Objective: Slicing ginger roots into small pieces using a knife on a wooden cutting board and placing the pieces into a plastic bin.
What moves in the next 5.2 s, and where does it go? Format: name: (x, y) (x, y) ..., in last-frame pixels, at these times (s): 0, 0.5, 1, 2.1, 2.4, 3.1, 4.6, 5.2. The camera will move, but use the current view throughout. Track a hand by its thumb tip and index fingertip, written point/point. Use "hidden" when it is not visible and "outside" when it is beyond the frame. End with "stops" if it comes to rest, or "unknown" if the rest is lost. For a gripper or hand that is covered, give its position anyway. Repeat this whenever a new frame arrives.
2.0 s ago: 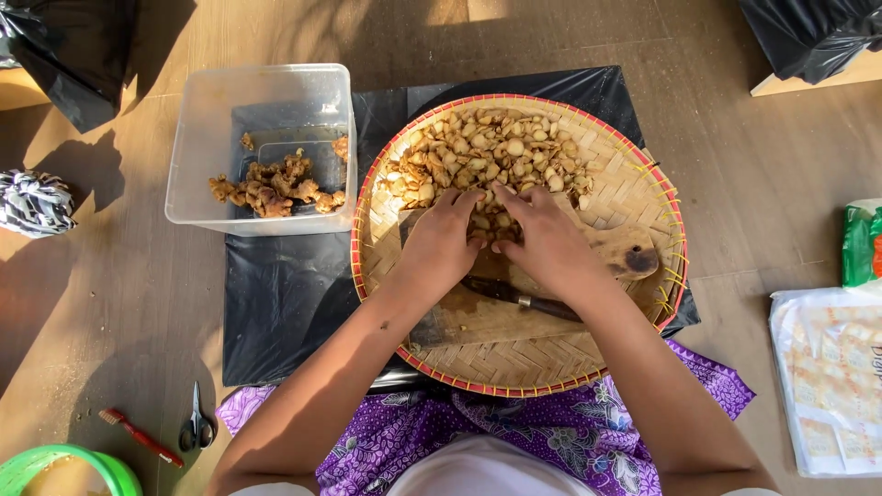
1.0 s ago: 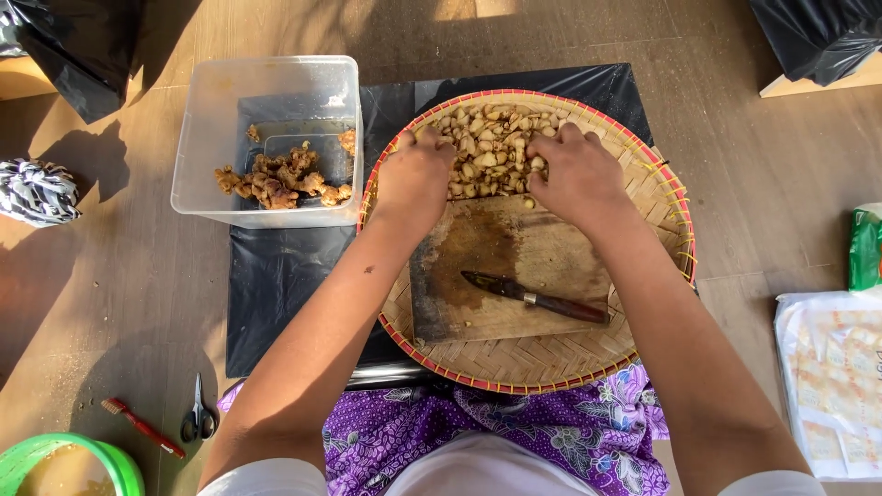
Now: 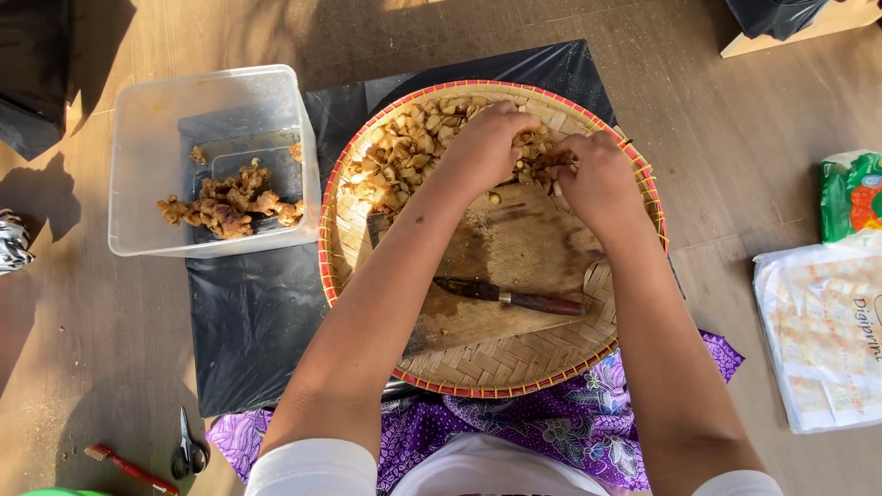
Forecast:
small knife with dark wooden handle: (507, 296) (507, 296) (507, 296) (507, 296) (507, 296) (507, 296) (488, 274) (498, 273)
pile of ginger slices: (462, 149) (466, 149) (455, 147) (430, 157) (440, 150) (449, 146) (444, 155) (444, 155)
left hand: (517, 150)/(533, 126) (531, 144)/(553, 120) (371, 153)/(400, 140) (391, 247)/(394, 209) (400, 192)/(399, 165) (419, 181)/(428, 148) (249, 194)/(267, 177) (274, 218)/(292, 208)
right hand: (559, 174)/(556, 158) (578, 171)/(575, 152) (511, 167)/(505, 137) (414, 141)/(391, 121) (467, 146)/(451, 135) (486, 165)/(454, 133) (474, 292)/(450, 265) (475, 291)/(452, 262)

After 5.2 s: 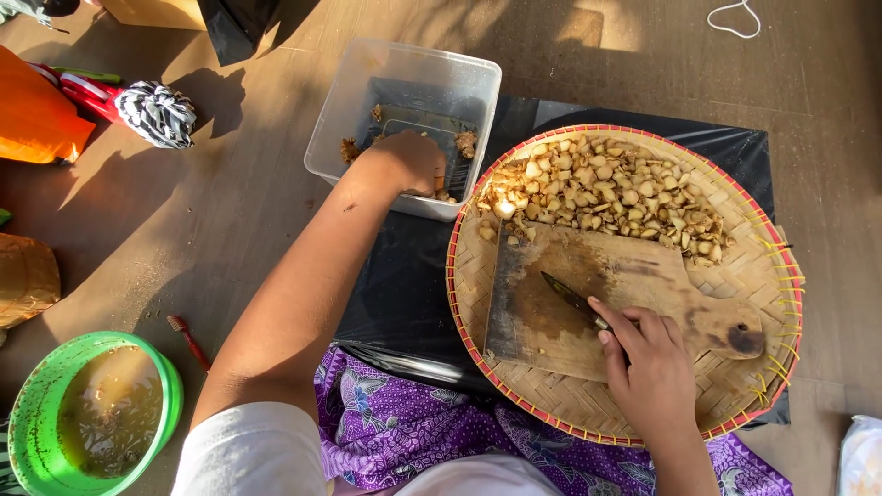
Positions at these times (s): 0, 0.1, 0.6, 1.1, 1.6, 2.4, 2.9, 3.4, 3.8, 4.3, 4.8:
small knife with dark wooden handle: (602, 322) (602, 323) (600, 321) (601, 324) (623, 344) (615, 341) (620, 343) (610, 339) (606, 344) (610, 344) (603, 338)
small knob of ginger root: hidden (447, 189) (459, 177) (496, 151) (566, 285) (585, 294) (590, 297) (587, 298) stops
left hand: (418, 191)/(435, 188) (428, 193)/(437, 186) (445, 184)/(452, 176) (478, 164)/(486, 149) (561, 299)/(555, 283) (579, 312)/(586, 292) (569, 313)/(589, 302) stops
right hand: (609, 338)/(596, 301) (609, 338)/(596, 301) (607, 338)/(595, 302) (608, 343)/(595, 305) (637, 365)/(629, 325) (633, 364)/(619, 320) (636, 369)/(621, 315) (623, 367)/(612, 311) (617, 371)/(609, 319) (622, 370)/(613, 315) (613, 363)/(605, 312)

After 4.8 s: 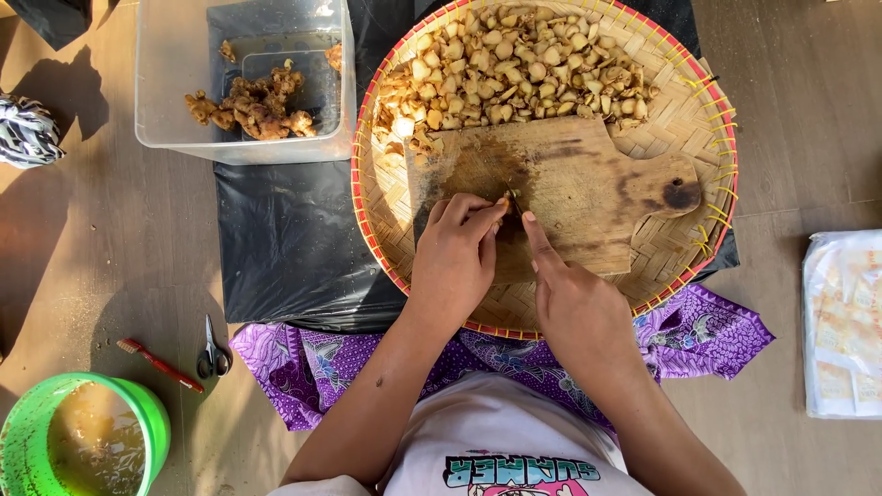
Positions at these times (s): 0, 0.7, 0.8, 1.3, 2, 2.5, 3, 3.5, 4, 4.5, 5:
small knife with dark wooden handle: (537, 241) (552, 228) (546, 224) (526, 214) (545, 224) (528, 218) (542, 236) (534, 226) (533, 229) (542, 241) (532, 226)
small knob of ginger root: (502, 205) (496, 190) (496, 188) (492, 190) (492, 192) (492, 191) (495, 192) (492, 192) (493, 194) (494, 195) (484, 185)
left hand: (489, 221)/(505, 204) (482, 209)/(497, 188) (483, 211)/(497, 192) (483, 208)/(497, 191) (484, 210)/(494, 193) (482, 208)/(494, 193) (484, 209)/(496, 194) (481, 209)/(495, 194) (484, 206)/(496, 192) (482, 209)/(494, 195) (472, 203)/(481, 177)
right hand: (544, 268)/(527, 216) (562, 252)/(543, 201) (556, 250)/(538, 199) (527, 235)/(513, 190) (552, 251)/(533, 199) (535, 241)/(514, 196) (553, 259)/(534, 215) (546, 249)/(524, 205) (539, 254)/(521, 209) (550, 264)/(534, 223) (542, 243)/(525, 205)

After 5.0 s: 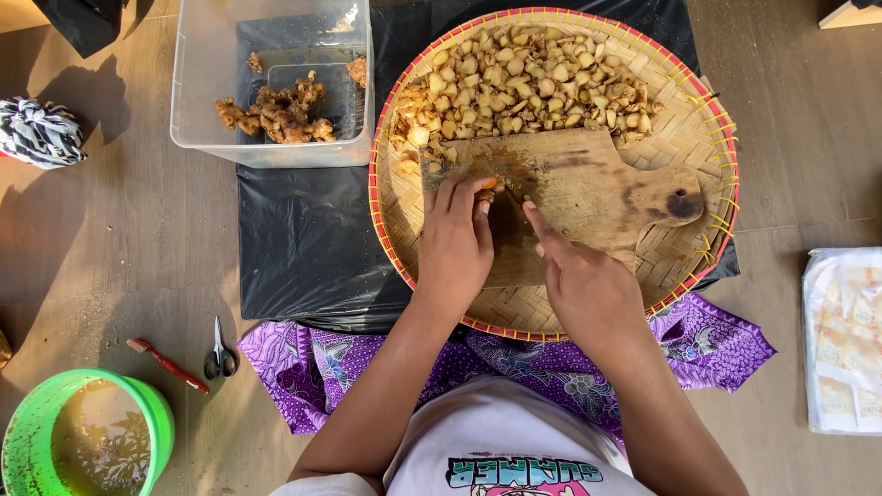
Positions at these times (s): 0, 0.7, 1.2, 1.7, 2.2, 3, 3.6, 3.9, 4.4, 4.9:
small knife with dark wooden handle: (537, 229) (533, 231) (548, 247) (542, 244) (535, 234) (528, 236) (546, 237) (543, 232) (541, 223) (517, 207)
left hand: (480, 206)/(490, 181) (488, 211)/(501, 201) (487, 213)/(501, 203) (489, 213)/(501, 203) (491, 213)/(501, 200) (491, 214)/(499, 201) (486, 212)/(500, 189) stops
right hand: (547, 244)/(531, 209) (542, 257)/(525, 207) (557, 270)/(542, 232) (548, 268)/(532, 224) (540, 256)/(531, 226) (538, 264)/(520, 212) (559, 264)/(541, 215) (555, 260)/(534, 211) (547, 249)/(529, 200) (528, 225)/(507, 187)

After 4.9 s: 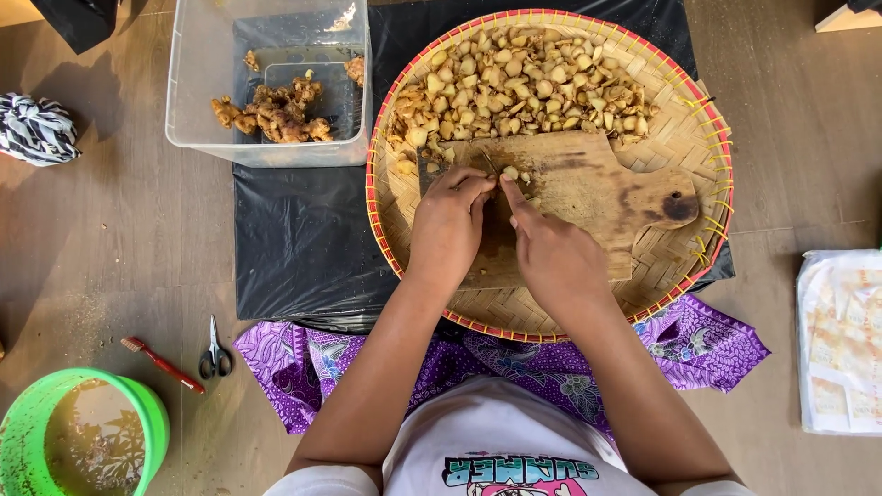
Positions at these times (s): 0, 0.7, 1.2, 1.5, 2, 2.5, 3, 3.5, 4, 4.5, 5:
small knife with dark wooden handle: (514, 205) (530, 228) (529, 229) (544, 233) (515, 212) (536, 224) (511, 207) (542, 228) (553, 223) (514, 212) (535, 237)
right hand: (525, 223)/(504, 186) (540, 250)/(520, 207) (541, 250)/(523, 215) (556, 257)/(538, 214) (524, 231)/(504, 200) (544, 247)/(525, 201) (520, 226)/(504, 203) (554, 252)/(535, 213) (567, 244)/(544, 205) (521, 226)/(502, 186) (546, 254)/(528, 219)

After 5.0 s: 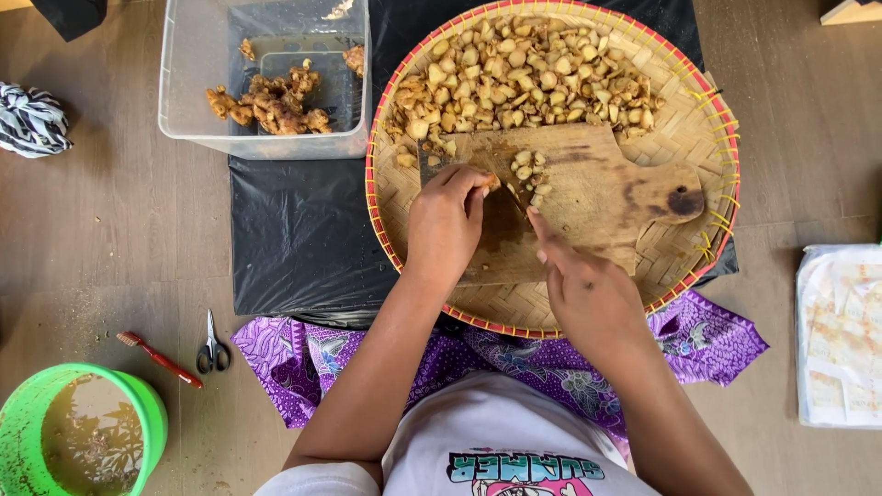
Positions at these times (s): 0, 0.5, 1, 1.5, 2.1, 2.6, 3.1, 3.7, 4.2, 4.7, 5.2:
small knife with dark wooden handle: (539, 233) (544, 228) (549, 226) (542, 225) (528, 218) (539, 231) (516, 200) (533, 227) (531, 230) (549, 227) (528, 226)
small knob of ginger root: (491, 183) (499, 181) (508, 179) (497, 179) (496, 181) stops
left hand: (482, 190)/(488, 183) (492, 190)/(499, 184) (503, 183)/(509, 176) (492, 192)/(496, 186) stops
right hand: (550, 250)/(532, 213) (551, 251)/(534, 210) (555, 247)/(539, 202) (549, 247)/(532, 205) (532, 237)/(521, 200) (546, 257)/(529, 212) (522, 216)/(513, 183) (541, 253)/(524, 206) (538, 253)/(525, 213) (555, 252)/(541, 206) (530, 249)/(518, 205)

